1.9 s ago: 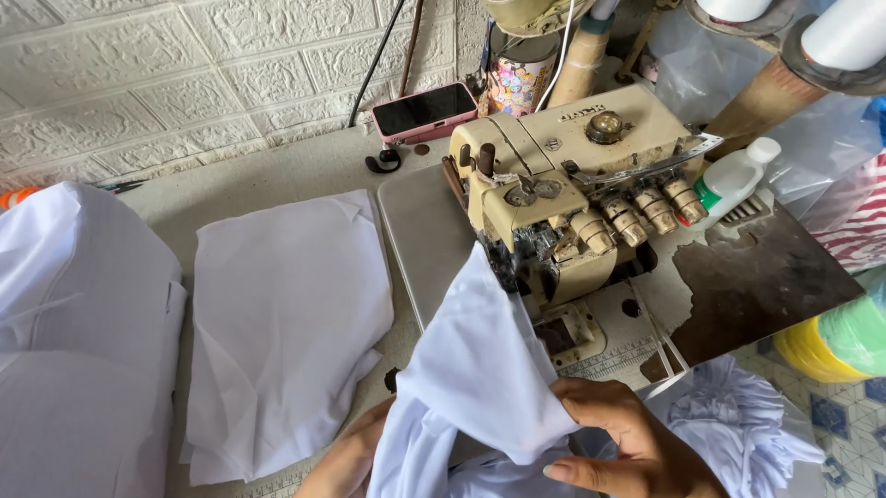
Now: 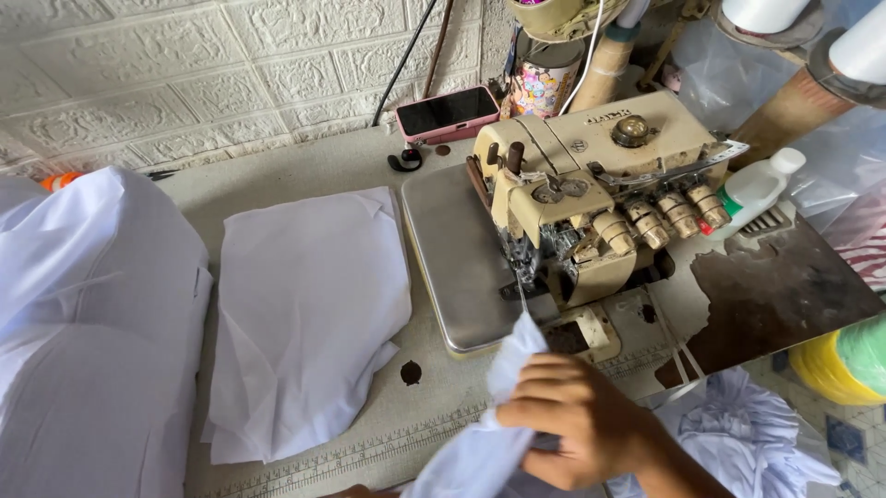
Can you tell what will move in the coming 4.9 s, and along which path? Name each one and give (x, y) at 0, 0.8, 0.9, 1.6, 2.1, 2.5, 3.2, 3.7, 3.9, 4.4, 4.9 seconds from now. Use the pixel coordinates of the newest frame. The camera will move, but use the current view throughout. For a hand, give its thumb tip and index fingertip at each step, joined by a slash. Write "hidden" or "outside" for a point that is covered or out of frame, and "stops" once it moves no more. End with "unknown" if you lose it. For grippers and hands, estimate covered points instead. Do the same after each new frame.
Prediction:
white fabric piece: (485, 436) outside outside outside outside outside outside outside outside outside hidden
white fabric piece: (307, 315) (310, 320) (310, 323) (305, 313) (294, 312) (294, 311) (279, 291) (272, 295) (278, 295) (259, 372) (471, 431)
left hand: outside/(438, 492) (330, 293)/(326, 266) (342, 269)/(337, 243) (337, 256)/(333, 232) (398, 382)/(403, 375) (393, 378)/(397, 375) (302, 300)/(317, 311) (291, 372)/(290, 364) (210, 406)/(217, 422) (19, 486)/(78, 452) (427, 363)/(422, 321)
right hand: (513, 430)/(500, 420) (370, 362)/(404, 311) (361, 340)/(383, 310) (407, 372)/(420, 377) (451, 375)/(422, 370) (441, 395)/(433, 381) (393, 384)/(385, 377) (348, 280)/(351, 279) (359, 239)/(358, 240) (694, 315)/(673, 293) (537, 312)/(538, 311)

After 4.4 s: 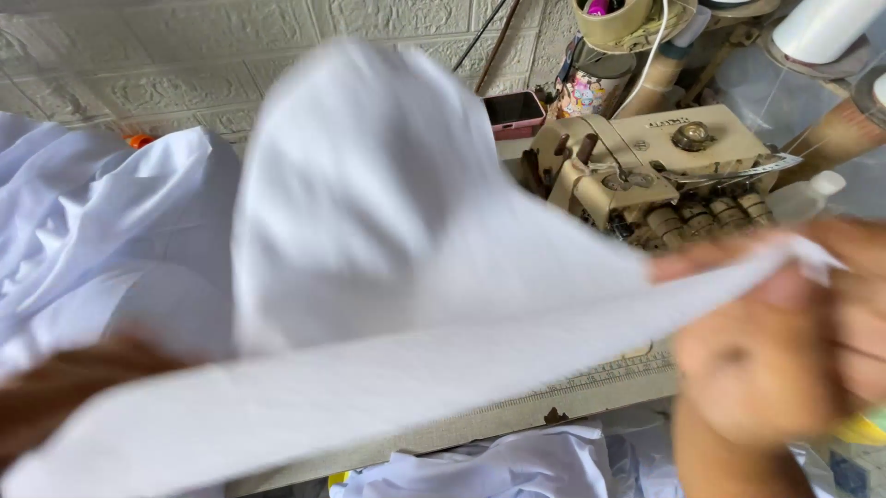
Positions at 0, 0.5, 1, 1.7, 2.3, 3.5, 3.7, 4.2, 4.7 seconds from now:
white fabric piece: (401, 277) (515, 391) (498, 374) (526, 397) (541, 411) (508, 275) (507, 300) (624, 374) (583, 371)
left hand: (196, 351)/(229, 337) (478, 327)/(477, 288) (573, 327)/(562, 275) (500, 391)/(454, 404) (512, 456)/(530, 447) (516, 322)/(516, 296) (543, 394)/(539, 354) (593, 364)/(596, 315) (482, 290)/(495, 281)
right hand: (768, 263)/(747, 248) (582, 292)/(580, 292) (617, 310)/(606, 301) (587, 429)/(588, 430) (604, 463)/(609, 474) (598, 290)/(593, 287) (594, 338)/(568, 309) (637, 331)/(633, 347) (693, 399)/(677, 381)

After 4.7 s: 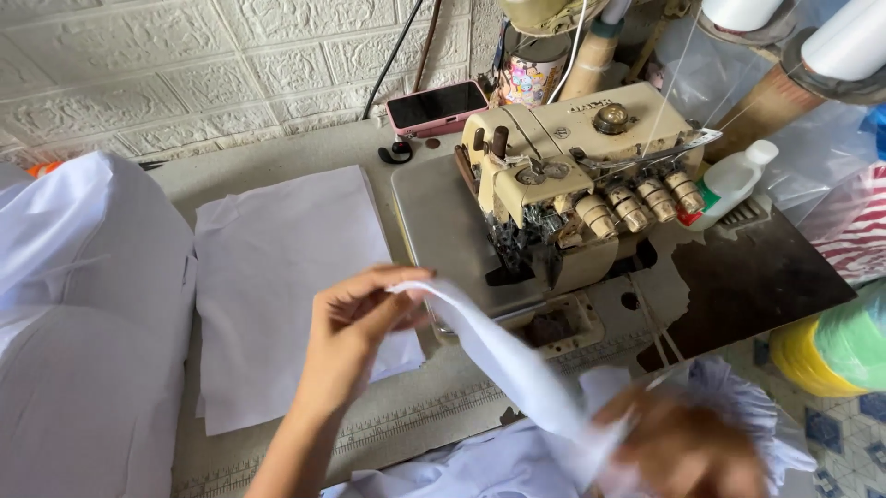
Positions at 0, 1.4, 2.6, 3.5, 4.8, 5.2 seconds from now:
white fabric piece: (519, 373) (430, 386) (486, 399) (502, 395) (545, 373) (523, 393)
left hand: (413, 298)/(425, 287) (501, 342)/(505, 289) (457, 400)/(413, 414) (421, 465)/(457, 444) (518, 395)/(508, 328) (481, 381)/(477, 385)
right hand: (630, 392)/(615, 373) (529, 324)/(543, 302) (551, 416)/(547, 418) (573, 436)/(577, 452) (555, 326)/(568, 351) (569, 333)/(559, 329)

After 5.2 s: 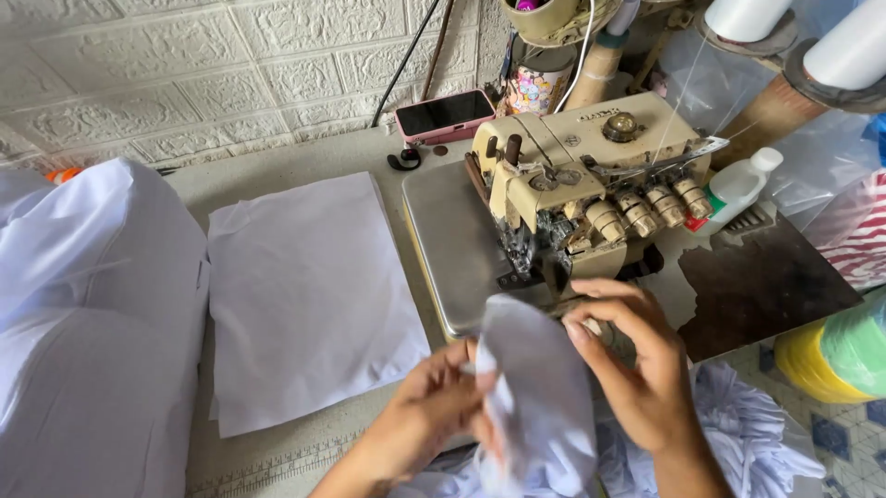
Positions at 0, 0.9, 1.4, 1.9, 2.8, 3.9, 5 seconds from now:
white fabric piece: (537, 394) (542, 400) (483, 364) (489, 357) (463, 320) (497, 373) (502, 374)
left hand: (495, 382)/(491, 387) (470, 398)/(467, 404) (475, 264)/(468, 266) (528, 333)/(502, 273) (432, 314)/(428, 292) (451, 397)/(438, 414) (425, 422)/(450, 399)
right hand: (582, 336)/(571, 332) (613, 362)/(583, 348) (556, 366)/(554, 374) (560, 354)/(554, 347) (591, 330)/(579, 334) (603, 467)/(588, 427) (580, 459)/(597, 392)

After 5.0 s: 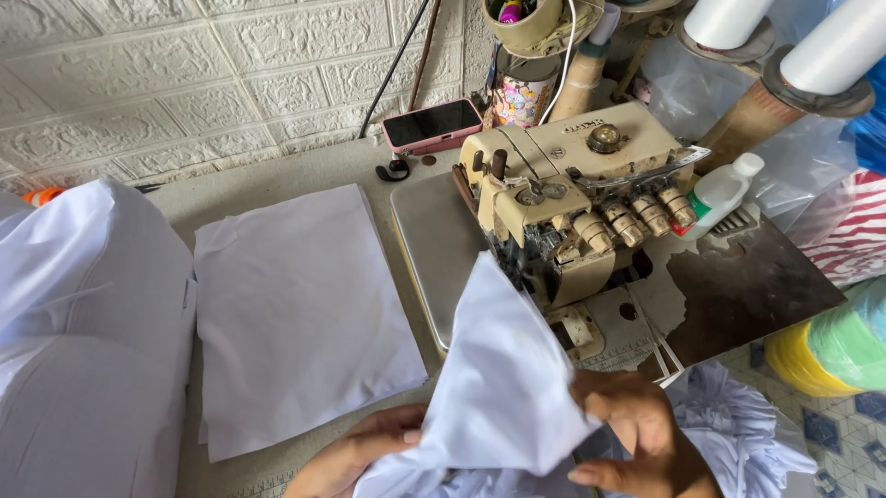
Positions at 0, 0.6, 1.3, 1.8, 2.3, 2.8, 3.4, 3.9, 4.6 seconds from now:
white fabric piece: (496, 387) (476, 367) (427, 339) (490, 392) (522, 415) outside stops
left hand: (420, 438)/(444, 413) (409, 448)/(418, 412) (415, 440)/(419, 404) (452, 475)/(452, 460) (465, 480)/(477, 464) (386, 425)/(390, 405) (401, 383)/(405, 379) (395, 378)/(400, 387) (393, 378)/(397, 387)
right hand: (574, 472)/(588, 405) (573, 474)/(574, 429) (466, 368)/(454, 326) (535, 374)/(525, 357) (588, 376)/(582, 370) (463, 421)/(470, 424) (443, 389)/(437, 386) (423, 372)/(416, 369) (425, 375)/(413, 368)

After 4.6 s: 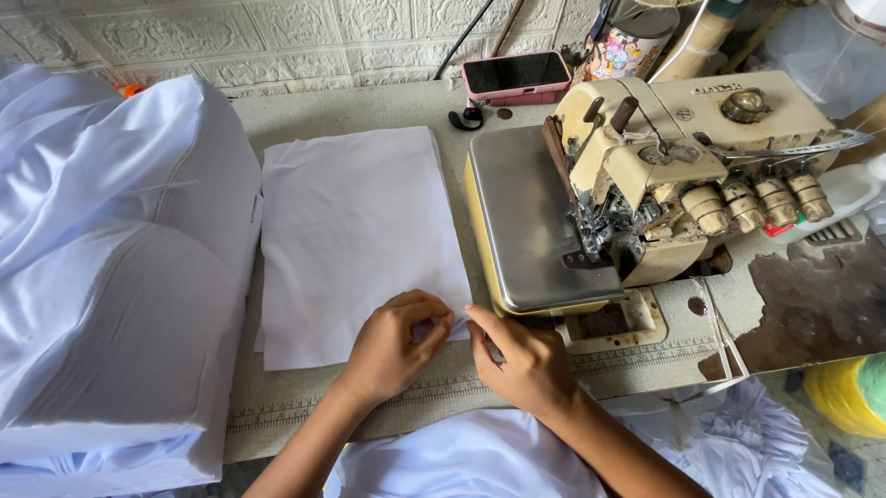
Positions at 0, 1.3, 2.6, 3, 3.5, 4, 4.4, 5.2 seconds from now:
white fabric piece: (357, 243) (359, 245) (351, 224) (348, 226) (328, 119) (589, 375) (517, 378) (505, 368)
left hand: (447, 320)/(449, 329) (443, 314)/(453, 322) (389, 234)/(395, 243) (365, 286)/(356, 266) (209, 207)/(203, 127) (309, 374)/(351, 362) (488, 310)/(493, 269) (591, 294)/(570, 233)
right hand: (479, 323)/(470, 313) (480, 319)/(460, 317) (456, 324)/(445, 302) (439, 228)/(433, 222) (461, 86)/(465, 79) (864, 276)/outside (597, 277)/(601, 276) (587, 401)/(583, 402)

